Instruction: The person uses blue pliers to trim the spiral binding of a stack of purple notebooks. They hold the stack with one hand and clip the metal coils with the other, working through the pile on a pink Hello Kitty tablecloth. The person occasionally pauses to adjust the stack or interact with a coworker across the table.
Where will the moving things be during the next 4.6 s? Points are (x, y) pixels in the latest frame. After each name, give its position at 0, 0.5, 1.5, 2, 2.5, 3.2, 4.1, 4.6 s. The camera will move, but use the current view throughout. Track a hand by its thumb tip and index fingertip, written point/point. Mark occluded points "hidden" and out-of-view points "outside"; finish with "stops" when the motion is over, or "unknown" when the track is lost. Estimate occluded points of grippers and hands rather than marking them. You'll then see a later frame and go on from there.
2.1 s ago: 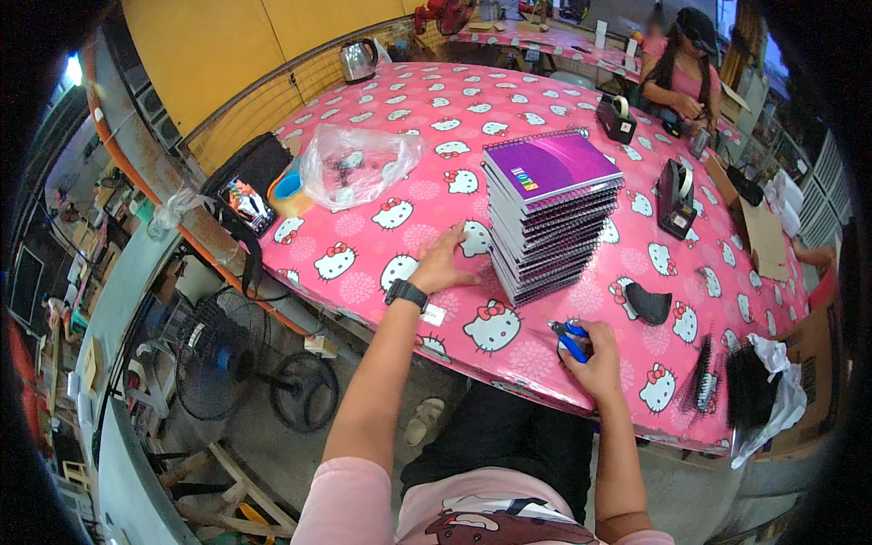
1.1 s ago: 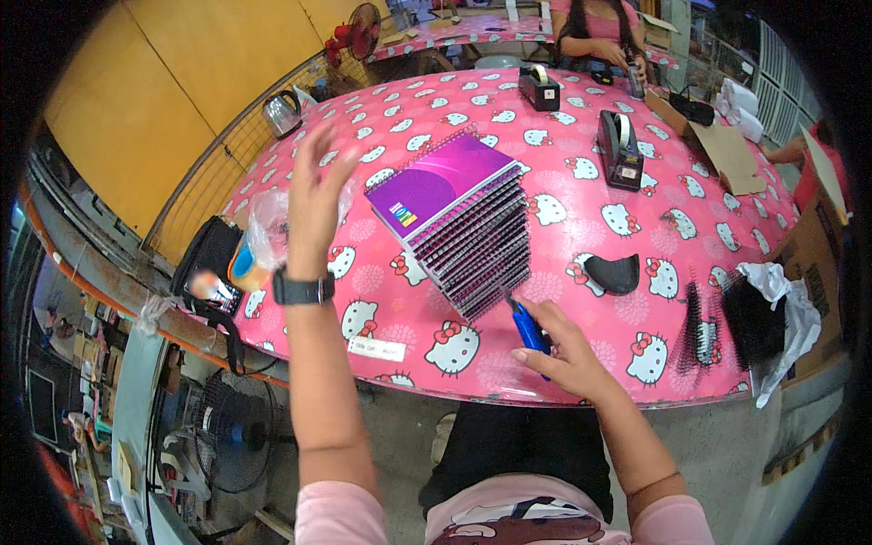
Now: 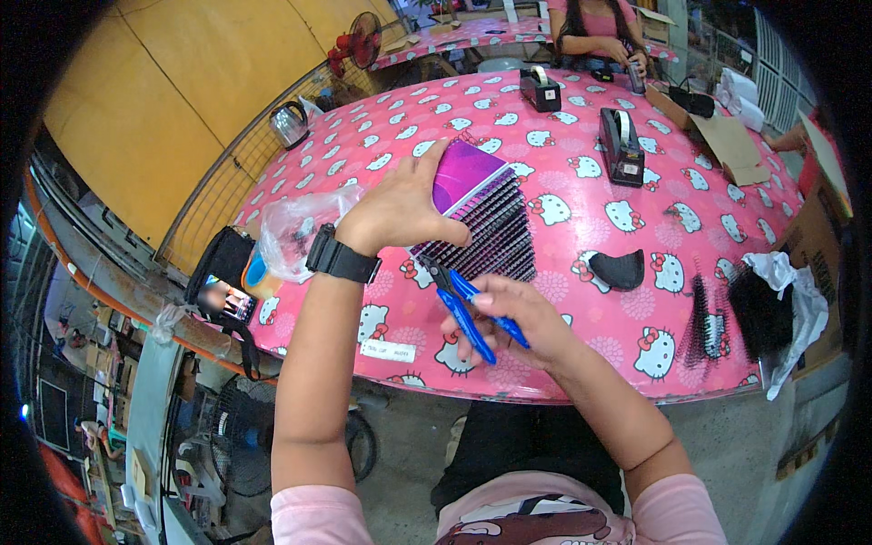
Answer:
blue-handled pliers: (465, 305) (466, 292) (473, 313) (471, 300) (476, 296) (482, 304) (545, 312) (601, 302)
left hand: (457, 238)/(437, 140) (455, 235)/(434, 138) (456, 235)/(435, 139) (454, 235)/(434, 139) (458, 234)/(437, 138) (460, 235)/(437, 141) (466, 232)/(440, 140) (495, 212)/(451, 112)
right hand: (471, 306)/(456, 297) (473, 317)/(472, 267) (469, 326)/(465, 288) (477, 326)/(477, 276) (482, 323)/(479, 282) (482, 327)/(480, 290) (563, 298)/(529, 296) (590, 308)/(607, 276)

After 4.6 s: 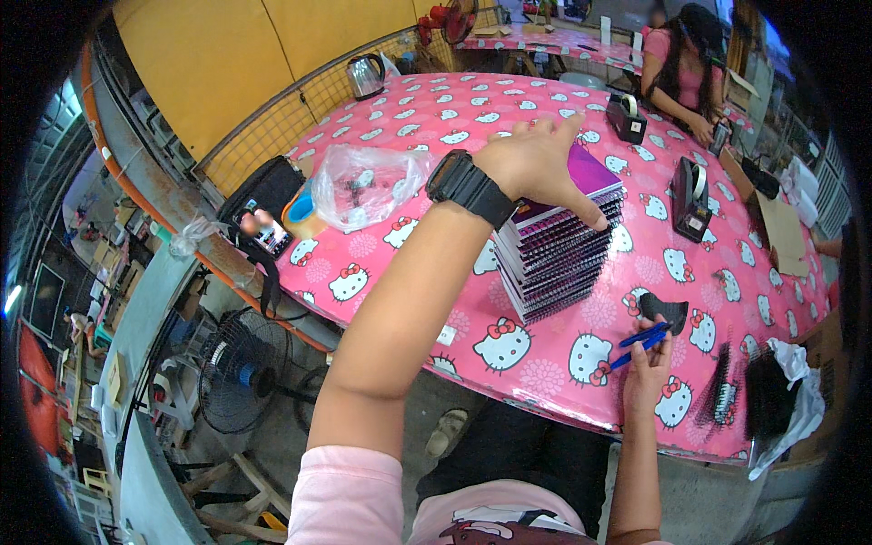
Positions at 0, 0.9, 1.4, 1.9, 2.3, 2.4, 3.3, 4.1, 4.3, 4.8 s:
blue-handled pliers: (643, 341) (607, 340) (567, 331) (551, 316) (553, 317) (549, 327) (548, 320) (545, 319) (546, 329) (543, 322)
left hand: (592, 225)/(571, 115) (588, 228)/(569, 138) (579, 227)/(565, 138) (577, 226)/(567, 139) (580, 228)/(565, 138) (580, 228)/(565, 138) (578, 226)/(566, 137) stops
right hand: (633, 344)/(655, 318) (596, 360)/(608, 329) (560, 358)/(573, 318) (550, 340)/(564, 299) (550, 334)/(554, 302) (552, 335)/(544, 313) (546, 342)/(560, 301) (550, 337)/(560, 302) (549, 337)/(539, 316) (543, 341)/(555, 304)

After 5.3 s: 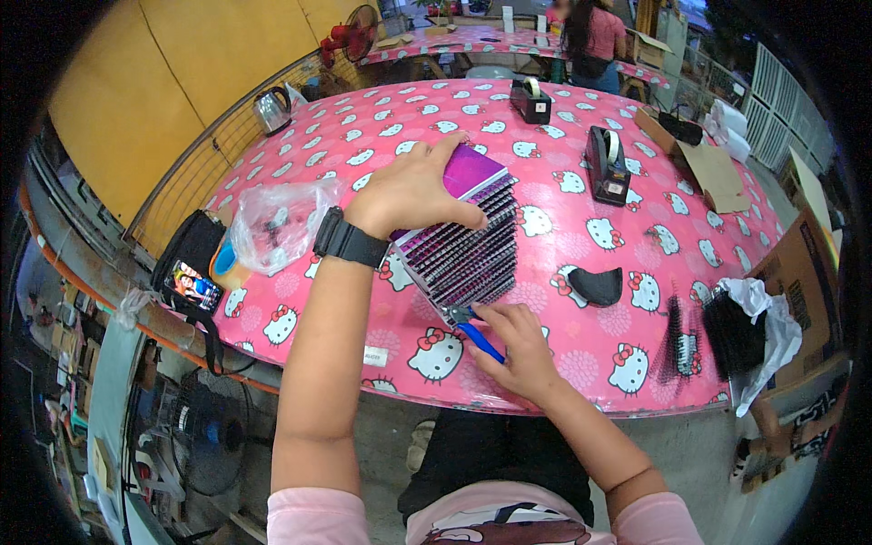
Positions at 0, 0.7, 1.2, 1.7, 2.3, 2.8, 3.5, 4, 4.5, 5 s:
blue-handled pliers: (474, 331) (473, 333) (478, 333) (476, 336) (474, 337) (476, 338) (478, 340) (479, 341) (485, 352) (477, 345)
right hand: (480, 346)/(482, 307) (479, 349)/(480, 311) (477, 349)/(473, 324) (480, 354)/(479, 320) (480, 353)/(482, 318) (482, 357)/(484, 322) (484, 359)/(485, 322) (486, 361)/(487, 323) (483, 350)/(473, 345) (483, 367)/(485, 327)

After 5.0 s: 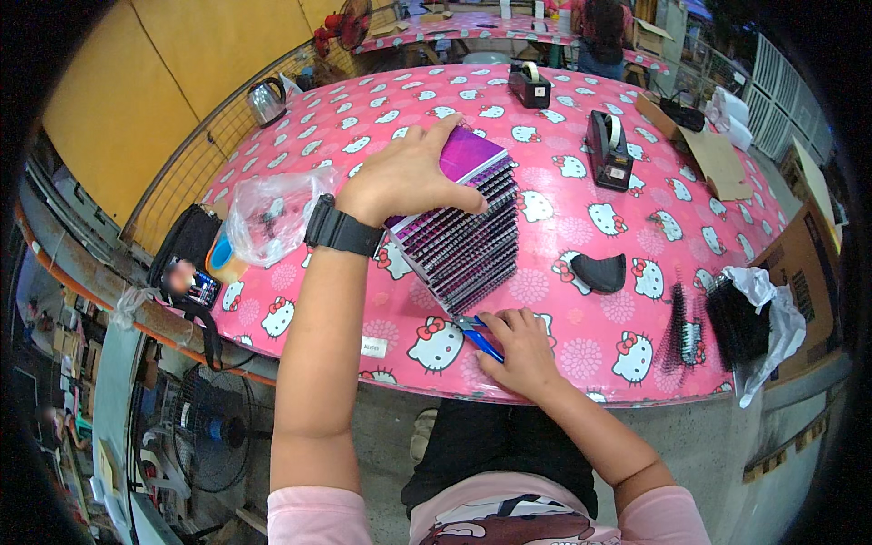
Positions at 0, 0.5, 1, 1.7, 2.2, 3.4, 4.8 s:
blue-handled pliers: (477, 334) (488, 338) (475, 333) (476, 334) (493, 331) (529, 318) (494, 336)
stack of purple spiral notebooks: (456, 215) (453, 215) (455, 217) (454, 218) (455, 217) (444, 199) (454, 219)
left hand: (474, 209)/(447, 118) (473, 207)/(446, 118) (474, 208)/(448, 115) (471, 207)/(447, 119) (475, 208)/(448, 118) (554, 240)/(572, 210) (489, 174)/(454, 103)
right hand: (484, 356)/(485, 315) (486, 335)/(477, 337) (483, 353)/(485, 315) (484, 354)/(483, 316) (491, 325)/(489, 328) (528, 339)/(543, 302) (503, 353)/(498, 323)

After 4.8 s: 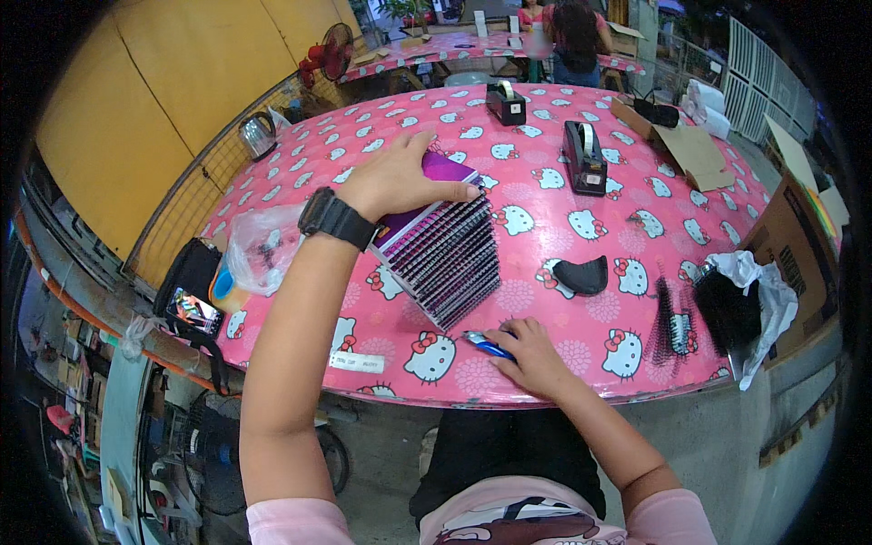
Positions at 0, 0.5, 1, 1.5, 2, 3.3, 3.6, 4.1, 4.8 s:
blue-handled pliers: (488, 345) (473, 343) (473, 336) (472, 343) (499, 331) (624, 326) (614, 328) (635, 185) (590, 172)
stack of purple spiral notebooks: (439, 237) (441, 235) (441, 235) (439, 236) (432, 231) (502, 248) (493, 244) (517, 239) (501, 236)
left hand: (467, 193)/(432, 130) (474, 191)/(435, 147) (476, 189)/(435, 144) (470, 189)/(435, 145) (431, 129)/(419, 110) (549, 359)/(533, 322) (569, 345)/(540, 306) (398, 212)/(419, 190) (392, 186)/(440, 179)
right hand: (498, 360)/(491, 332) (479, 361)/(476, 330) (481, 341)/(481, 332) (478, 361)/(473, 336) (504, 347)/(507, 321) (633, 329)/(618, 326) (629, 336)/(610, 326) (610, 186)/(613, 180) (565, 175)/(596, 166)

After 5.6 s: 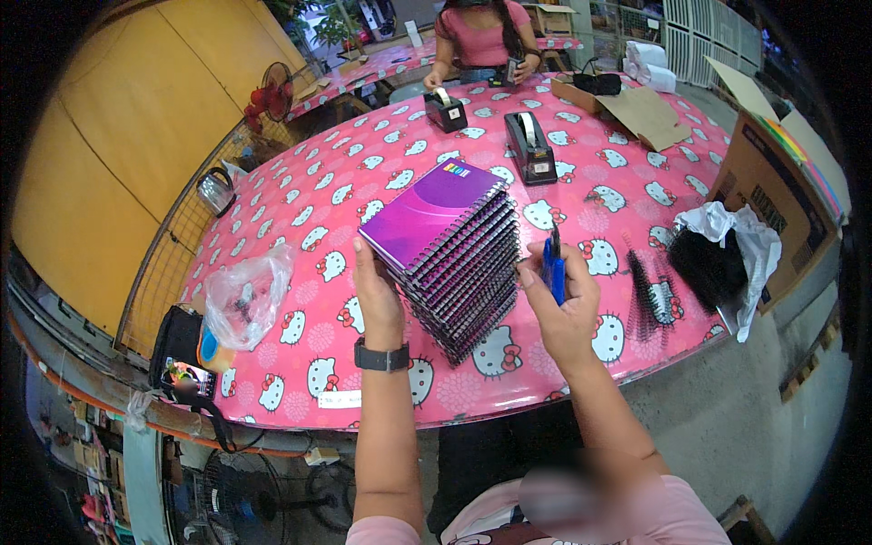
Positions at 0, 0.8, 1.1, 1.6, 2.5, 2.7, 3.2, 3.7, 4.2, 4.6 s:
blue-handled pliers: (553, 264) (467, 288) (470, 287) (474, 293) (486, 297) (476, 303) (478, 309) (484, 311) (510, 311) (510, 318)
left hand: (345, 238)/(384, 217) (432, 301)/(392, 269) (420, 290)/(397, 267) (412, 297)/(393, 276) (422, 307)/(400, 292) (426, 309)/(405, 294) (415, 312)/(393, 299) (421, 313)/(400, 300) (348, 316)/(330, 304) (312, 312)/(297, 300)
right hand: (524, 275)/(534, 245) (483, 314)/(486, 270) (485, 313)/(492, 268) (490, 320)/(493, 278) (499, 322)/(500, 277) (494, 322)/(494, 280) (496, 329)/(496, 286) (495, 330)/(496, 297) (511, 327)/(515, 297) (509, 333)/(513, 303)

